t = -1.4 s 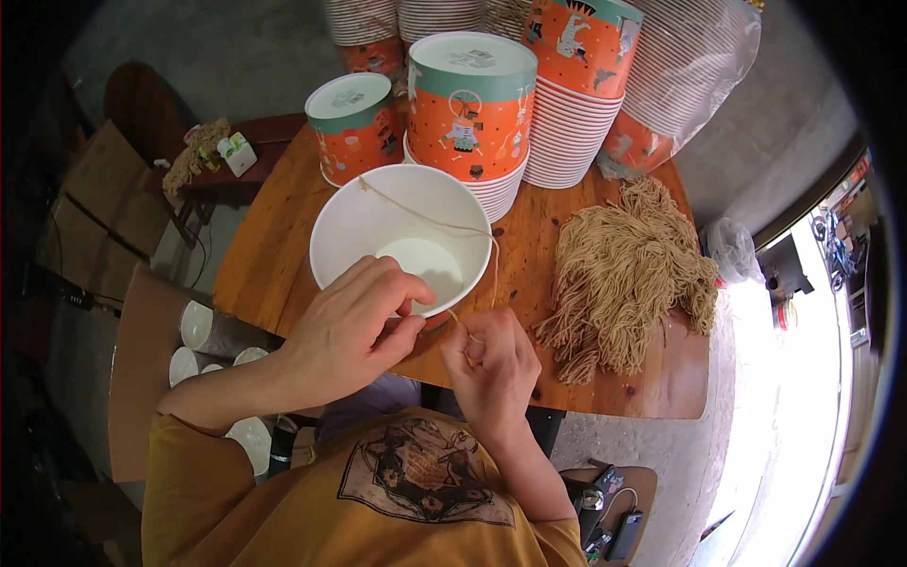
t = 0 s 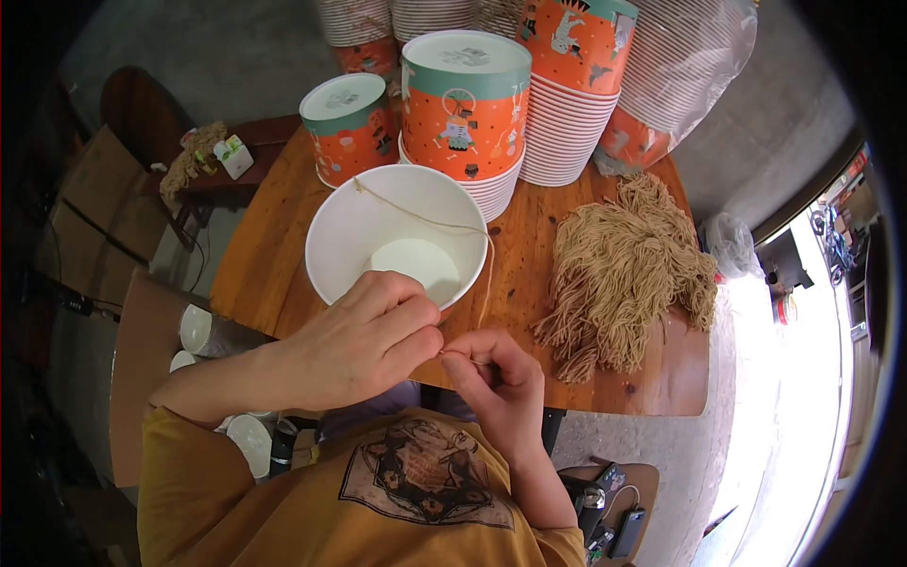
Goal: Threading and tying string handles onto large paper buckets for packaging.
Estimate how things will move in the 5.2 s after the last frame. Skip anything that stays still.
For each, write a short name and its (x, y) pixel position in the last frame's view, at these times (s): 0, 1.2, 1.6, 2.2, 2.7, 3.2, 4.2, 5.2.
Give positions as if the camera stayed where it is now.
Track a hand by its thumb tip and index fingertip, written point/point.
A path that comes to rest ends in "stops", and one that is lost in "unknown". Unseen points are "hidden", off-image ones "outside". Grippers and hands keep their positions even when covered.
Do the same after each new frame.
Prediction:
orange and teal paper bucket: (397, 244) (397, 245) (397, 246) (394, 255) (400, 254) (418, 262) (421, 258) (430, 263)
tan twine string: (475, 231) (474, 230) (462, 230) (460, 233) (480, 249) (412, 231) (415, 233) (426, 242)
left hand: (412, 359)/(420, 342) (421, 306)/(431, 279) (432, 296)/(426, 293) (452, 293)/(466, 271) (472, 286)/(473, 288) (488, 308)/(487, 312) (491, 291)/(499, 294) (482, 316)/(497, 297)
right hand: (446, 359)/(452, 355) (444, 317)/(460, 317) (452, 319)/(468, 314) (459, 283)/(458, 283) (496, 338)/(508, 329) (488, 283)/(499, 280) (477, 319)/(494, 314) (501, 321)/(516, 322)

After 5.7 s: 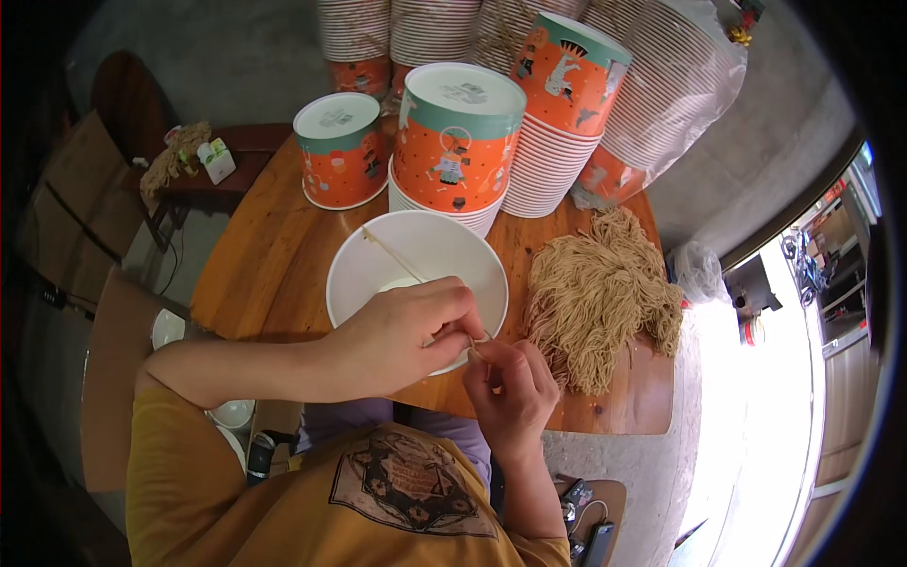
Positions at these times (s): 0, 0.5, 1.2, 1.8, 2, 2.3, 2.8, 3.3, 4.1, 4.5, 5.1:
tan twine string: (418, 276) (422, 278) (427, 283) (423, 279) (415, 272) (423, 281) (421, 279) (413, 274) (421, 273) (424, 280) (434, 290)
left hand: (460, 342)/(465, 332) (469, 352)/(485, 313) (473, 352)/(493, 313) (462, 349)/(467, 337) (461, 345)/(461, 334) (464, 359)/(460, 346) (468, 354)/(462, 343) (461, 344)/(454, 337) (469, 355)/(491, 334) (479, 358)/(469, 349) (475, 377)/(468, 358)
right hand: (479, 355)/(486, 352) (487, 347)/(497, 348) (486, 360)/(493, 353) (494, 354)/(498, 350) (493, 356)/(497, 350) (485, 366)/(496, 346) (477, 361)/(493, 351) (483, 370)/(495, 365) (488, 361)/(494, 359) (492, 358)/(505, 343) (499, 353)/(508, 341)

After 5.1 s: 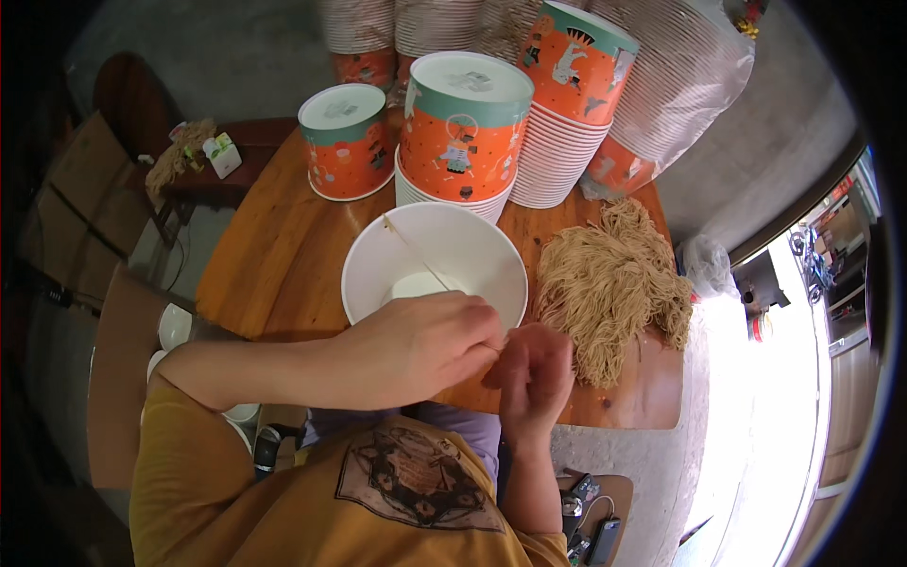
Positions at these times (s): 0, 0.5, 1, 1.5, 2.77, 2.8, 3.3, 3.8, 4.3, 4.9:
orange and teal paper bucket: (434, 282) (445, 289) (435, 297) (422, 290) (342, 112) (340, 116) (344, 130) stops
orange and teal paper bucket: (463, 128) (463, 128) (463, 128) (463, 128) (463, 128) (463, 128) (459, 126) (461, 116) (456, 109) (635, 11)
tan twine string: (441, 281) (509, 312) (450, 305) (459, 291) hidden hidden hidden (355, 204) stops
left hand: (482, 369)/(475, 349) (382, 355)/(403, 350) (419, 324)/(409, 316) (388, 361)/(396, 348) (222, 168)/(233, 153) (232, 175)/(242, 160) (393, 233)/(393, 190) (423, 242)/(424, 187) (415, 218)/(417, 182) (450, 244)/(431, 171)
right hand: (507, 344)/(516, 332) (506, 328)/(508, 311) (444, 292)/(455, 288) (477, 260)/(486, 257) (373, 151)/(364, 163) (371, 158)/(362, 168) (470, 117)/(479, 96) (472, 97)/(483, 84) (468, 93)/(477, 79) (735, 83)/(733, 81)

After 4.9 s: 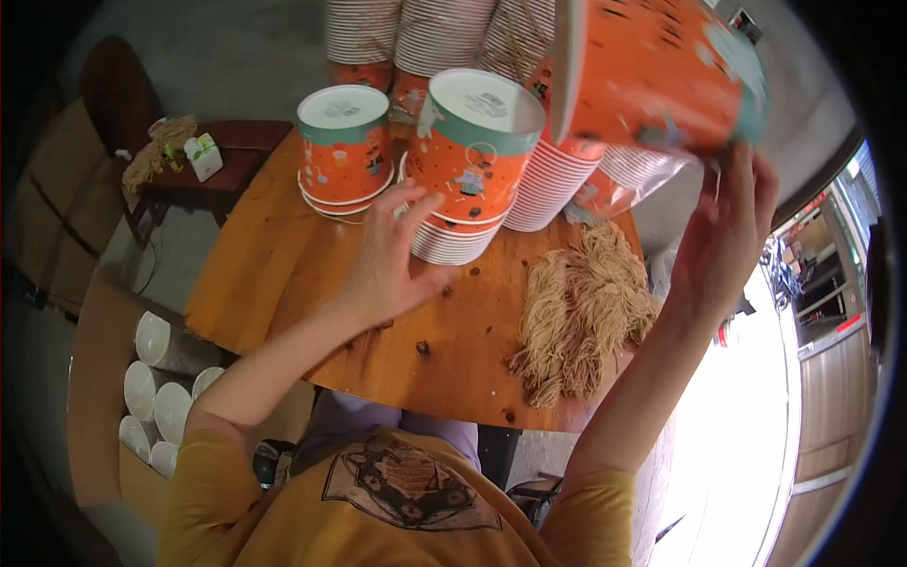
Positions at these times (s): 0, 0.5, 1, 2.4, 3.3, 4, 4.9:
orange and teal paper bucket: (655, 71) (464, 275) (460, 287) (468, 293) (467, 294) (470, 287) (421, 310)
tan twine string: hidden (546, 360) (492, 373) (488, 366) (501, 361) (508, 327) (500, 352)
left hand: (453, 270)/(442, 201) (458, 356)/(489, 330) (462, 382)/(498, 338) (458, 366)/(473, 354) (491, 350)/(492, 340) (500, 333)/(507, 318) (487, 340)/(485, 342)
right hand: (734, 153)/(732, 147) (556, 360)/(554, 350) (512, 386)/(515, 372) (487, 373)/(500, 381) (487, 364)/(501, 372) (500, 339)/(504, 337) (467, 392)/(473, 383)

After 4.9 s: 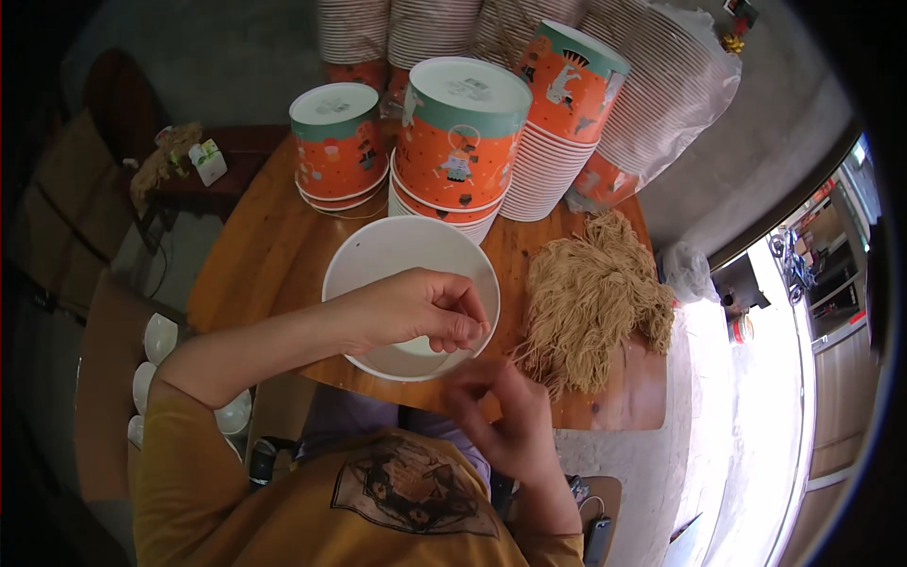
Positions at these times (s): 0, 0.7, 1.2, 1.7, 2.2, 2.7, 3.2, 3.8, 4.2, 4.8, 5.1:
left hand: (479, 327)/(478, 330) (499, 331)/(491, 344) (487, 324)/(495, 325) (478, 335)/(498, 312) (477, 344)/(501, 306) (474, 343)/(483, 324) (476, 335)/(477, 324) (476, 333)/(487, 319) (485, 336)/(483, 327) (481, 333)/(478, 325) (484, 335)/(488, 333)
right hand: (458, 382)/(463, 372) (503, 332)/(511, 321) (478, 347)/(488, 344) (496, 338)/(507, 327) (491, 339)/(504, 334) (486, 340)/(500, 339) (486, 343)/(499, 344) (491, 346)/(507, 343) (490, 345)/(506, 341) stops

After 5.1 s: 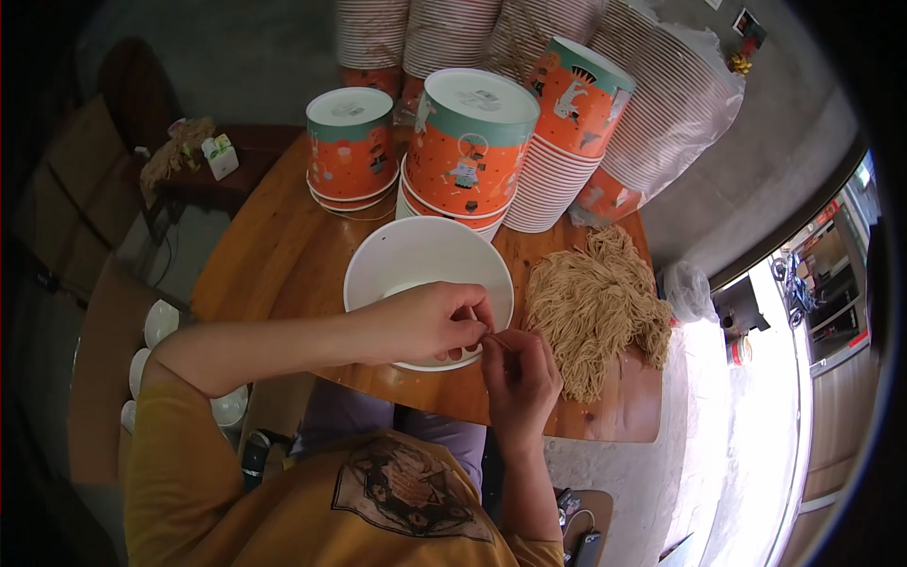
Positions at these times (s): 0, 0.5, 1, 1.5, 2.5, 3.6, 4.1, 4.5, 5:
tan twine string: (490, 336) (495, 338) (494, 339) (490, 335) (505, 339) (497, 343) (502, 346) (496, 345) (494, 369)
left hand: (481, 336)/(486, 336) (480, 340)/(489, 339) (472, 346)/(481, 334) (470, 332)/(475, 323) (490, 344)/(504, 310) (484, 345)/(489, 327) (488, 344)/(480, 333) (487, 343)/(480, 333) (466, 357)/(462, 329)
right hand: (486, 343)/(499, 339) (486, 341)/(499, 338) (484, 342)/(497, 338) (482, 343)/(497, 337) (501, 344)/(507, 340) (500, 348)/(509, 348) (502, 357)/(514, 347) (497, 352)/(509, 346) (507, 379)/(516, 374)

